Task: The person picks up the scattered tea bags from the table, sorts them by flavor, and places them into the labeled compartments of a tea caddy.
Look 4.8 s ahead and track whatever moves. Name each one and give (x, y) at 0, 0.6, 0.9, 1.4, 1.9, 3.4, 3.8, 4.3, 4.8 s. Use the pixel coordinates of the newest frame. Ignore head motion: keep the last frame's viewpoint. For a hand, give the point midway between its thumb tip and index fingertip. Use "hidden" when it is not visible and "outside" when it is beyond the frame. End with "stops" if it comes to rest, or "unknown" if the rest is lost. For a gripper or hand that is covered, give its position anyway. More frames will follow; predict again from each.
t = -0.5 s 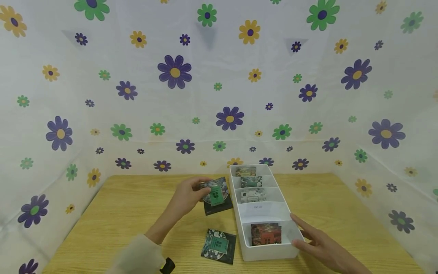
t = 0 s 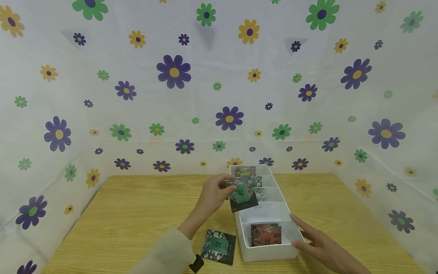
dark tea bag with green label: (242, 193) (259, 206) (262, 214) (261, 215) stops
left hand: (237, 181) (257, 195) (261, 202) (260, 207) (250, 200) (217, 239) (217, 237) stops

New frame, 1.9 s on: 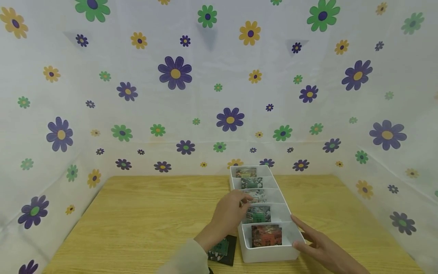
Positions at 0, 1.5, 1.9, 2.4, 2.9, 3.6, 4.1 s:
dark floral tea bag with teal label: (222, 248) (221, 248) (220, 248) (218, 248) (220, 245) (221, 198) (236, 174)
left hand: (251, 201) (218, 240) (217, 237) (217, 235) (217, 236) (216, 187) (228, 165)

